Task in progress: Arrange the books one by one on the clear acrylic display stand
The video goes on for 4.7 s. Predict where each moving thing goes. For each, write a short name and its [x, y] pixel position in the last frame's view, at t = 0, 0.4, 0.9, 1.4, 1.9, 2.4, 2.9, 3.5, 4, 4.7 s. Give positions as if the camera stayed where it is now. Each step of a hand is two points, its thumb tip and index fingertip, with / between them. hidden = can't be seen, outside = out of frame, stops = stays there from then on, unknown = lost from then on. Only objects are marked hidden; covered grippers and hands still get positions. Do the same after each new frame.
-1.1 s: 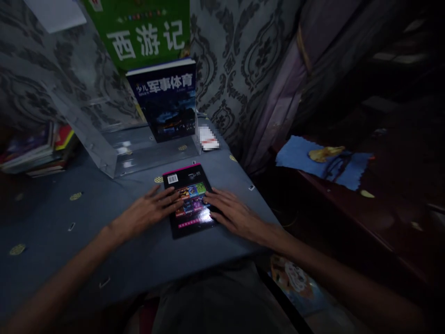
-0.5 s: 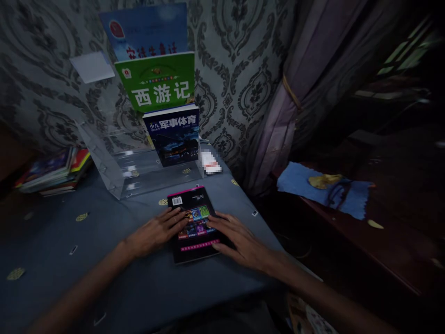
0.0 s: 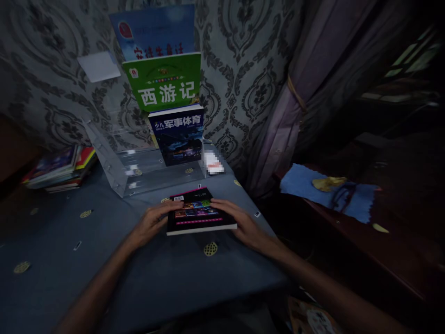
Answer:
pink and purple book: [197, 212] [184, 181] [182, 179] [189, 205] [192, 215] [192, 216] [191, 215] [191, 217] [190, 210] [169, 114]
left hand: [172, 215]/[182, 206] [158, 179]/[169, 183] [159, 172]/[170, 177] [172, 189]/[174, 191] [172, 202]/[171, 193] [175, 204]/[175, 193] [174, 205]/[173, 194] [174, 199]/[173, 197] [170, 193]/[171, 189] [141, 112]/[138, 92]
right hand: [220, 221]/[209, 205] [205, 184]/[200, 183] [202, 178]/[195, 171] [202, 189]/[197, 187] [197, 200]/[192, 196] [194, 197]/[192, 185] [195, 208]/[194, 194] [201, 203]/[200, 186] [201, 193]/[201, 193] [202, 121]/[194, 115]

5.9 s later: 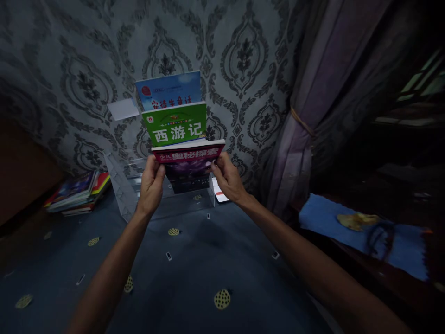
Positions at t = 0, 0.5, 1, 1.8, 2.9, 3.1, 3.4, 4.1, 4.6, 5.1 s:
left hand: [166, 163]/[169, 154] [167, 160]/[168, 157] [169, 162]/[169, 160] [166, 172]/[168, 173] [167, 184]/[171, 174] [131, 191]/[134, 183] [88, 196]/[82, 191] [90, 191]/[83, 195] [84, 190]/[84, 195] [83, 201]/[81, 192]
right hand: [211, 163]/[207, 159] [209, 159]/[206, 155] [209, 161]/[206, 159] [208, 170]/[207, 167] [209, 177]/[206, 168] [208, 193]/[205, 183] [202, 225]/[196, 222] [199, 230]/[195, 230] stops

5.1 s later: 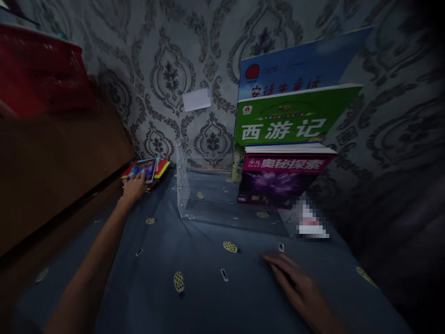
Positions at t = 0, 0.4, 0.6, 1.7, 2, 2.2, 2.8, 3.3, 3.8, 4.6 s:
blue book with gold title: [143, 171] [139, 173] [137, 172] [127, 215] [146, 234] [164, 261] [181, 273] [257, 310] [254, 302] [261, 319]
left hand: [147, 182]/[146, 174] [139, 181]/[138, 179] [140, 178]/[137, 178] [114, 220]/[115, 224] [128, 257]/[130, 253] [151, 295]/[159, 276] [168, 282]/[165, 257] [226, 304]/[225, 272] [228, 242]/[220, 231] [239, 245]/[232, 238]
right hand: [271, 266]/[260, 259] [270, 265]/[258, 258] [271, 266]/[259, 258] [269, 266]/[257, 261] [270, 267]/[256, 261] [270, 267]/[257, 262] [265, 273]/[248, 264] [268, 268]/[259, 247] [271, 268]/[263, 249] [273, 253]/[270, 242]

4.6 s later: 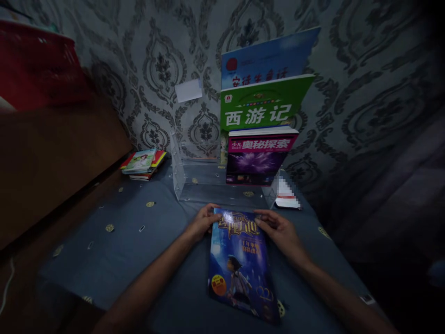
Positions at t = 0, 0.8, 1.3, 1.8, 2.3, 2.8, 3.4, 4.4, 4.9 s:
blue book with gold title: [240, 262] [244, 269] [248, 270] [248, 270] [248, 266] [247, 267] [247, 263] [249, 261] [247, 259]
left hand: [226, 214]/[222, 212] [234, 236]/[240, 229] [235, 237]/[240, 229] [235, 236]/[235, 225] [236, 236]/[236, 225] [238, 238]/[239, 227] [262, 269]/[275, 264] [261, 325]/outside [230, 307]/[244, 284]
right hand: [254, 219]/[253, 213] [242, 242]/[235, 224] [240, 245]/[247, 222] [244, 243]/[246, 223] [261, 243]/[255, 225] [264, 239]/[256, 223] [265, 238]/[256, 224] [282, 323]/[274, 262] [282, 322]/[270, 275]

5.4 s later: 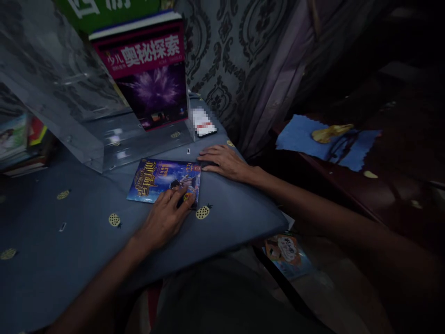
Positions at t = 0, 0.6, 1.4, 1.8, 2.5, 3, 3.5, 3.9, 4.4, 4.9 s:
blue book with gold title: [165, 183] [165, 183] [162, 183] [173, 184] [168, 199] [178, 202] [176, 204] [182, 207] [172, 204] [173, 201]
left hand: [187, 209]/[194, 197] [190, 207]/[190, 197] [199, 182]/[204, 170] [170, 169]/[174, 161] [157, 180]/[160, 174] [162, 185]/[167, 179] [164, 198]/[164, 184] [157, 224]/[151, 203] [137, 200]/[131, 189] [147, 195]/[152, 190]
right hand: [202, 170]/[195, 159] [212, 203]/[191, 200] [213, 215]/[191, 212] [200, 215]/[191, 213] [172, 192]/[173, 169] [179, 194]/[180, 173] [174, 194]/[173, 173] [180, 195]/[179, 176] [182, 199]/[178, 180] [185, 196]/[181, 178]

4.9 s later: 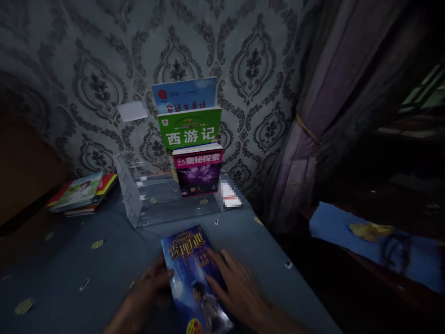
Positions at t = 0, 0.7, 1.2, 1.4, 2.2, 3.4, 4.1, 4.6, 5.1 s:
blue book with gold title: [195, 280] [193, 199] [204, 187] [206, 185] [206, 197] [204, 193] stops
light green illustrated book: [79, 191] [79, 191] [79, 191] [79, 191] [79, 191] [86, 181] [77, 195] [104, 254] [138, 286]
left hand: [177, 266]/[177, 259] [182, 212]/[185, 200] unknown
right hand: [210, 276]/[207, 251] [216, 203]/[215, 200] unknown

